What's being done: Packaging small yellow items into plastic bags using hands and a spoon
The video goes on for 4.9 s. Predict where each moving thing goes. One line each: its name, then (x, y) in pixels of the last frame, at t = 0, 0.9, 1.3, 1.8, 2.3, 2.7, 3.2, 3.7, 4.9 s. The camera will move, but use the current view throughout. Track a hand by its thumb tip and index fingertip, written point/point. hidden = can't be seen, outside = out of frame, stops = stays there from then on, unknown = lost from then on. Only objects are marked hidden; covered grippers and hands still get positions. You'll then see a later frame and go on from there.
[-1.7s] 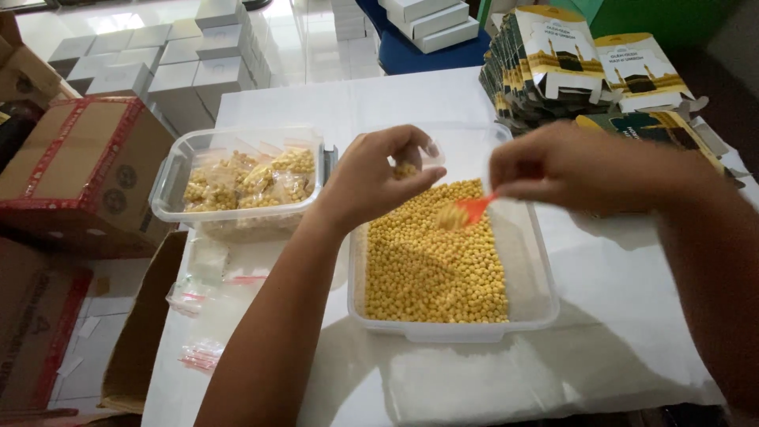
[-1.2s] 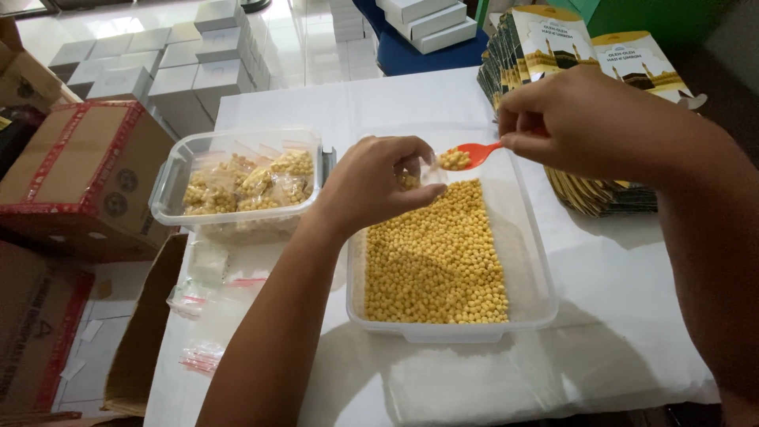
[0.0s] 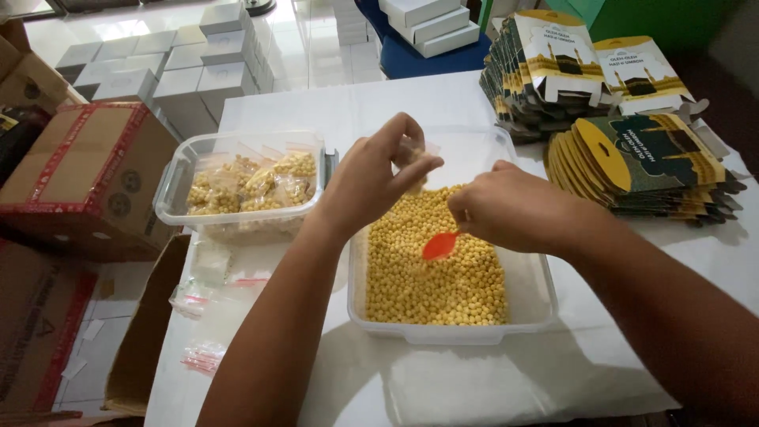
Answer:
orange plastic spoon: (452, 237) (422, 241) stops
small clear zip bag: (413, 164) (433, 167) (423, 170) (291, 126) hidden hidden hidden hidden hidden
small clear zip bag: hidden hidden hidden hidden hidden (217, 364) (226, 374) (183, 322) (429, 156)
left hand: (439, 167)/(427, 154) (426, 145)/(425, 145) (418, 139)/(415, 148) (300, 110)/(269, 67) (218, 194)/(218, 186) (239, 375)/(229, 344) (242, 393)/(219, 388) (213, 300)/(191, 310) (443, 138)/(419, 159)
right hand: (457, 230)/(463, 233) (439, 145)/(447, 150) (445, 148)/(454, 149) (415, 168)/(429, 167) (421, 174)/(433, 177) (428, 178)/(440, 176) (430, 175)/(439, 173) (423, 180)/(434, 178) (425, 150)/(432, 159)

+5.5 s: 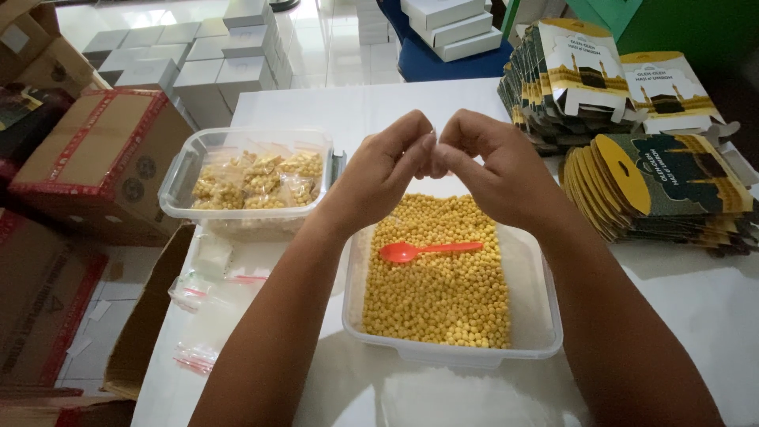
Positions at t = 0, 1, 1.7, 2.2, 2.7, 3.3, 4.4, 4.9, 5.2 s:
orange plastic spoon: (426, 250) (426, 250) (426, 250) (425, 253) (419, 273) (446, 263) (499, 173) (443, 266) (440, 317)
small clear zip bag: (432, 157) (439, 154) (435, 164) (431, 160) (427, 161) (426, 158) (430, 189) (427, 165) (423, 156)
left hand: (434, 136)/(434, 154) (444, 177)/(454, 126) (448, 171)/(456, 145) (451, 172)/(445, 145) (449, 177)/(443, 149) (441, 167)/(443, 139) (451, 215)/(454, 176) (445, 171)/(437, 147) (441, 161)/(437, 129)
right hand: (433, 144)/(434, 160) (448, 154)/(451, 164) (442, 153)/(457, 174) (442, 260)/(439, 250) (421, 268)/(423, 273) (452, 254)/(460, 268) (518, 174)/(530, 175) (453, 257)/(454, 267) (445, 300)/(455, 310)

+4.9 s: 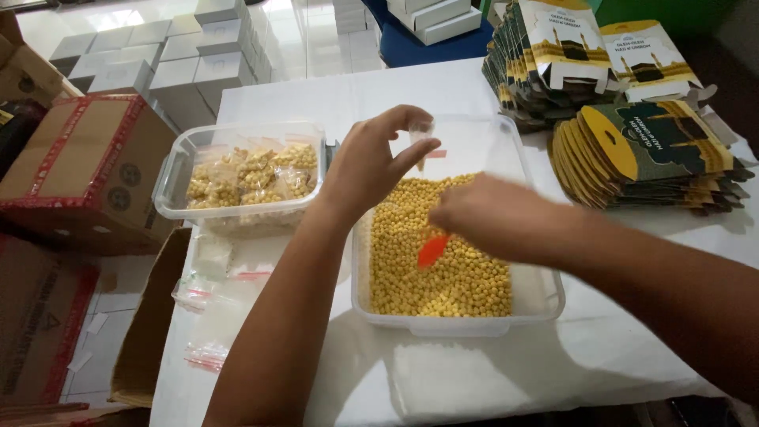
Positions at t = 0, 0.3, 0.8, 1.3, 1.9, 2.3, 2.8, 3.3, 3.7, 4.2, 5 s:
orange plastic spoon: (441, 242) (441, 292) (480, 197) (484, 132) (459, 127) (468, 123) (481, 118) (418, 293) (448, 230) (502, 126) (484, 100)
small clear zip bag: (420, 142) (415, 133) (421, 152) (427, 155) (412, 143) (420, 145) (409, 127) (409, 124) (409, 135) (418, 152) (420, 145)
left hand: (438, 146)/(428, 124) (433, 136)/(427, 105) (440, 167)/(448, 120) (443, 177)/(453, 112) (451, 165)/(429, 122) (447, 164)/(432, 131) (429, 130)/(420, 122) (429, 128)/(426, 112) (431, 139)/(430, 121) (443, 166)/(440, 143) (443, 155)/(430, 143)
right hand: (451, 230)/(452, 241) (446, 273)/(456, 282) (498, 190)/(494, 196) (504, 123)/(509, 135) (482, 119)/(483, 131) (495, 114)/(497, 128) (518, 106)/(512, 123) (427, 276)/(426, 283) (466, 213)/(459, 226) (531, 121)/(526, 122) (504, 101)/(505, 100)

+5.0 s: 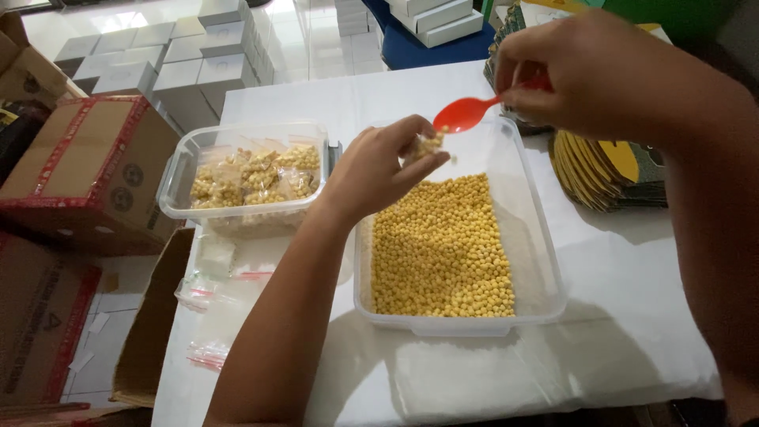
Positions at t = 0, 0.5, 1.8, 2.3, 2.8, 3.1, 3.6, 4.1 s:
orange plastic spoon: (487, 103) (456, 223) (432, 244) stops
small clear zip bag: (423, 147) (419, 141) (433, 146) (439, 154) (438, 158) (423, 147) (300, 121) (305, 178)
left hand: (446, 157)/(433, 146) (445, 147)/(430, 138) (429, 122)/(430, 130) (433, 127)/(435, 136) (434, 136)/(431, 141) (424, 123)/(421, 127) (307, 117)/(272, 51) (315, 175)/(317, 174)
right hand: (508, 104)/(509, 103) (464, 218)/(468, 216) (451, 121)/(453, 123) (447, 128)/(450, 133) (441, 138)/(450, 142) (451, 127)/(461, 131) (429, 142)/(438, 143) (421, 156)/(441, 158)

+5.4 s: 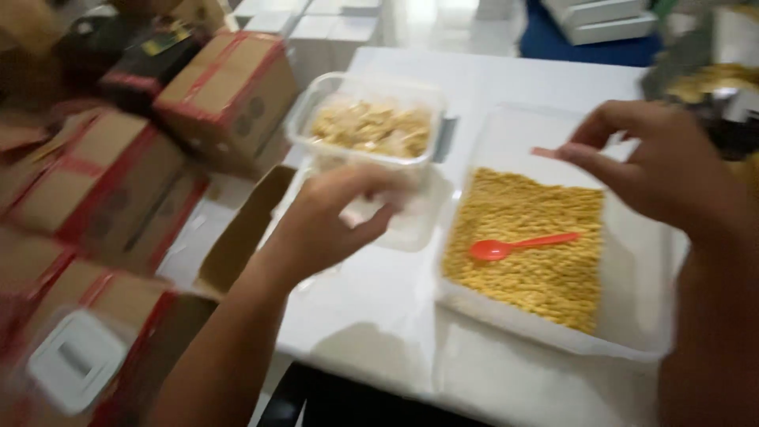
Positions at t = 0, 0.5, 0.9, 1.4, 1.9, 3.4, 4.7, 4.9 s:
small clear zip bag: (385, 202) (575, 150) (561, 149) (564, 151) (582, 123) (576, 133) (593, 136) (589, 141)
left hand: (392, 208)/(406, 188) (578, 135)/(619, 102) (552, 134)/(603, 94) (577, 139)/(622, 95) (606, 136)/(556, 145) (573, 136)/(551, 142) (594, 155)/(604, 119) (599, 155)/(599, 131)
right hand: (553, 156)/(578, 158) (581, 146)/(582, 149) (580, 149)/(567, 153) (577, 149)/(569, 152) (571, 126)/(583, 137) (584, 139)/(592, 146) (583, 124)/(624, 156) (577, 128)/(615, 160)

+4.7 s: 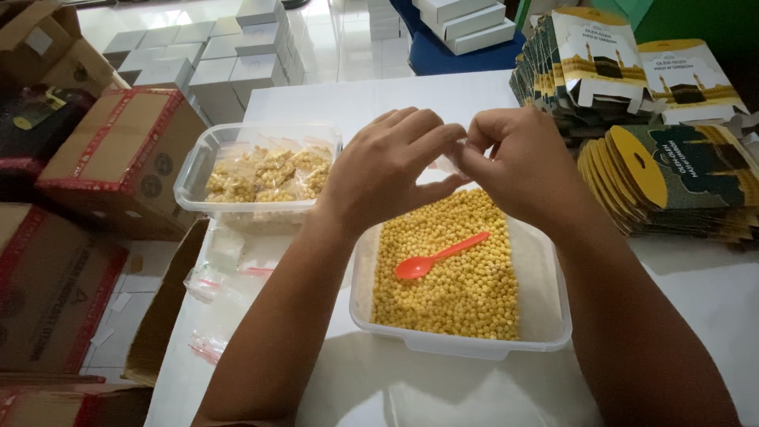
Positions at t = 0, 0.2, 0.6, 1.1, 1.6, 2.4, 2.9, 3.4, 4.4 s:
orange plastic spoon: (439, 256) (439, 256) (439, 256) (431, 271) (415, 259) (489, 210) (508, 160) (491, 163) (452, 275)
small clear zip bag: (457, 157) (455, 161) (438, 156) (426, 143) (426, 152) (432, 172) (436, 178) (435, 183) (431, 143)
left hand: (463, 173)/(458, 142) (466, 172)/(456, 153) (462, 166)/(454, 146) (443, 148)/(435, 130) (442, 167)/(438, 131) (451, 183)/(446, 172) (455, 203)/(449, 177) (453, 204)/(448, 182) (448, 156)/(444, 139)
right hand: (447, 146)/(486, 169) (444, 150)/(480, 174) (449, 147)/(476, 158) (456, 257)/(454, 254) (432, 250)/(435, 247) (515, 205)/(507, 213) (537, 152)/(531, 160) (526, 157)/(520, 167) (467, 258)/(469, 268)

